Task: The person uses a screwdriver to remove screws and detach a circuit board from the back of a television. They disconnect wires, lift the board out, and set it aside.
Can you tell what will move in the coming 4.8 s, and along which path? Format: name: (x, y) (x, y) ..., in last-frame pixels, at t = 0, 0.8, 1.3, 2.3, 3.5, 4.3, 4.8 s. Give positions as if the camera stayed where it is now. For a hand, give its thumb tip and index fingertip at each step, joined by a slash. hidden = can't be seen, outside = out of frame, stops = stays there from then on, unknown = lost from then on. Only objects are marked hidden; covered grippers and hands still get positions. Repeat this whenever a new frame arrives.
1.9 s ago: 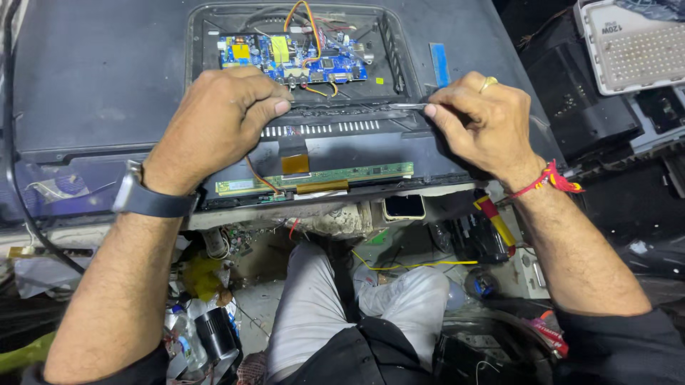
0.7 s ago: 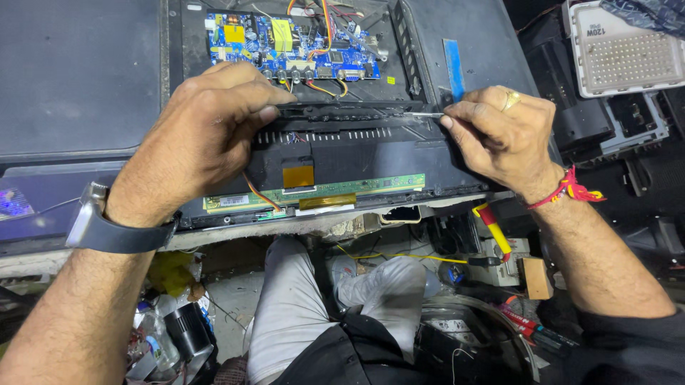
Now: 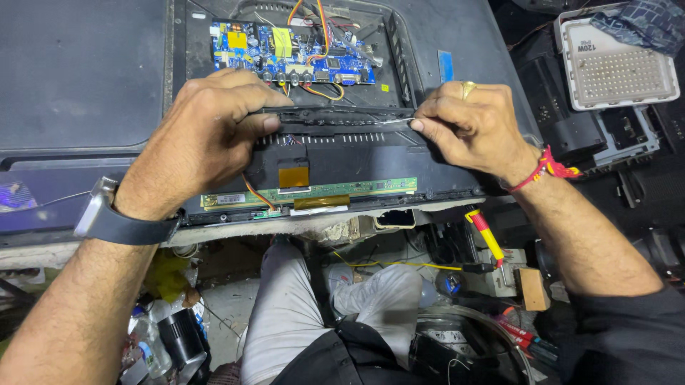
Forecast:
thin metal screwdriver: (399, 121) (410, 120) (397, 123) (409, 121) (405, 124) (393, 123) (380, 119)
right hand: (416, 125)/(428, 120) (427, 121)/(440, 120) (414, 126)/(429, 124) (426, 125)/(439, 126) (420, 125)/(433, 125) (407, 129)/(422, 124) (393, 123)/(406, 119)

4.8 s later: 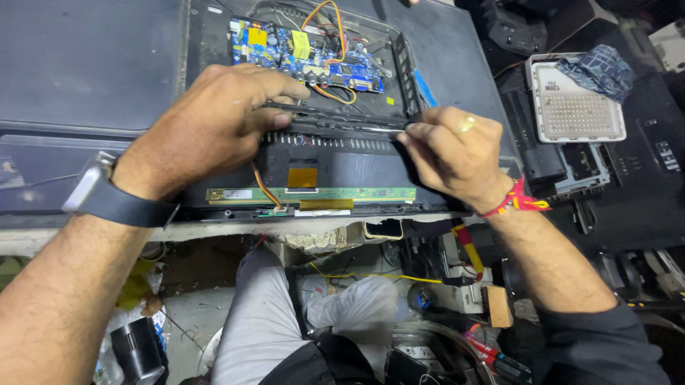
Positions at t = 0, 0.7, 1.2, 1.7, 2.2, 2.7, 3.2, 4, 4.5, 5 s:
thin metal screwdriver: (389, 129) (408, 135) (397, 134) (398, 134) (371, 141) (396, 133) (376, 125) (334, 120) (335, 119) (343, 121)
left hand: (289, 122)/(306, 92) (289, 122)/(302, 92) (289, 124)/(305, 88) (289, 121)/(305, 86) (289, 121)/(309, 86) (294, 123)/(308, 80) (294, 124)/(307, 76) (292, 118)/(306, 71) (288, 123)/(303, 72) (293, 120)/(303, 60)
right hand: (400, 134)/(414, 131) (421, 137)/(436, 140) (410, 137)/(423, 136) (412, 136)/(427, 138) (385, 145)/(399, 143) (410, 140)/(421, 131) (390, 127)/(398, 121) (354, 119)/(360, 115) (352, 122)/(372, 119) (364, 124)/(372, 120)

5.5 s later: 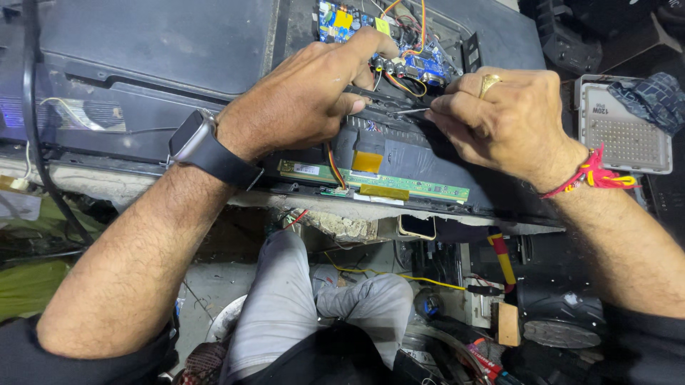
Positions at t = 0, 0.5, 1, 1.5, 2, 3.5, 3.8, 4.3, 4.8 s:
thin metal screwdriver: (413, 110) (411, 111) (438, 130) (442, 135) (449, 136) (444, 131) (446, 132) (444, 129) (447, 127)
left hand: (363, 103)/(388, 46) (363, 104)/(387, 47) (359, 109)/(380, 55) (387, 119)/(397, 98) (393, 117)/(407, 93) (398, 124)/(394, 109) stops
right hand: (430, 118)/(447, 115) (423, 120)/(443, 111) (450, 138)/(463, 137) (460, 159)/(461, 137) (458, 152)/(464, 137) (459, 143)/(474, 147) (460, 144)/(475, 146) (462, 138)/(490, 143) (463, 135)/(484, 133)

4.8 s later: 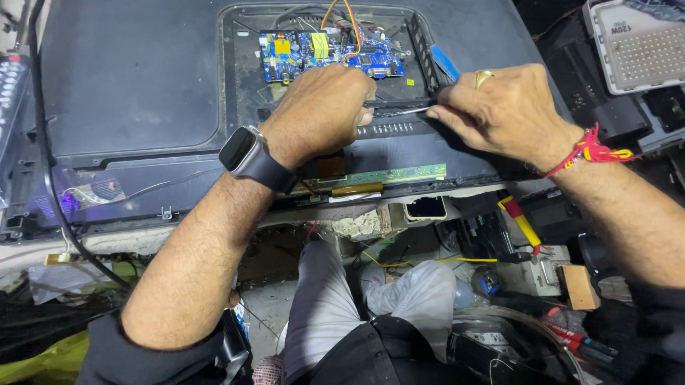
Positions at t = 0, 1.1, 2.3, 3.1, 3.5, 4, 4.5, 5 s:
thin metal screwdriver: (412, 110) (403, 110) (391, 107) (403, 109) (395, 107) (393, 107) (389, 107) (398, 110)
left hand: (365, 121)/(358, 110) (367, 122)/(360, 108) (366, 120)/(359, 107) (358, 114)/(360, 98) (357, 113)/(358, 98) (353, 115)/(354, 102) (353, 115)/(350, 110) (359, 110)/(356, 99)
right hand: (429, 114)/(450, 106) (425, 111)/(457, 103) (437, 105)/(434, 93) (421, 116)/(446, 105) (413, 112)/(441, 104) (414, 111)/(433, 94) (422, 104)/(431, 94) (413, 118)/(441, 109)

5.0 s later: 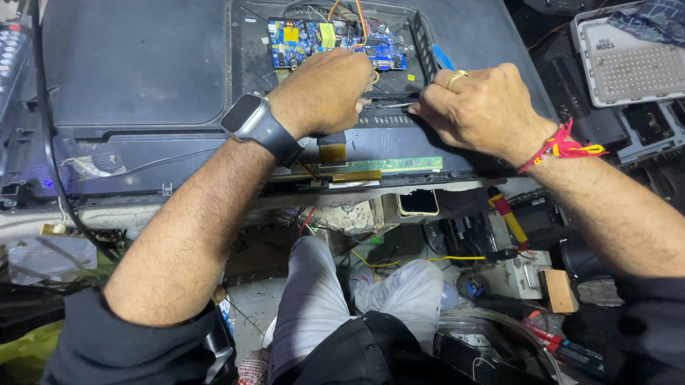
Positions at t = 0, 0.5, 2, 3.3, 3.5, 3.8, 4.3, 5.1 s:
left hand: (361, 104)/(358, 93) (354, 102)/(358, 91) (354, 107)/(359, 83) (349, 108)/(338, 99) stops
right hand: (412, 113)/(439, 106) (412, 109)/(441, 102) (419, 119)/(417, 107) stops

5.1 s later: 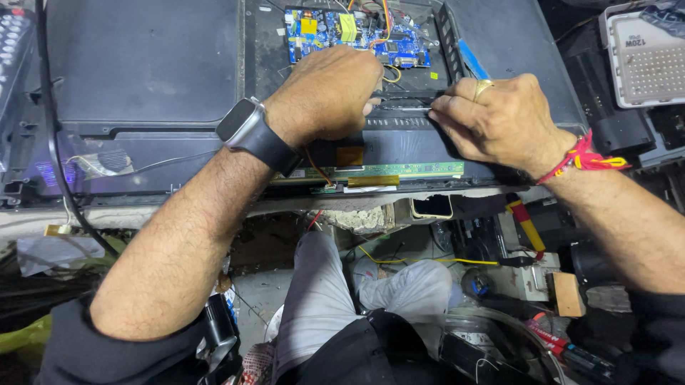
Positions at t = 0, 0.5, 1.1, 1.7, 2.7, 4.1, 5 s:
thin metal screwdriver: (417, 109) (414, 105) (413, 103) (408, 97) (407, 100) (409, 104) (395, 103)
left hand: (366, 109)/(354, 101) (370, 106)/(359, 96) (375, 103)/(360, 93) (358, 103)/(360, 96) (366, 102)/(358, 91) (344, 94)/(362, 76) (355, 102)/(349, 94)
right hand: (435, 119)/(439, 111) (429, 114)/(438, 105) (430, 113)/(436, 105) (441, 102)/(453, 90) (440, 106)/(448, 104) (426, 118)/(438, 108) (411, 110)/(429, 107)

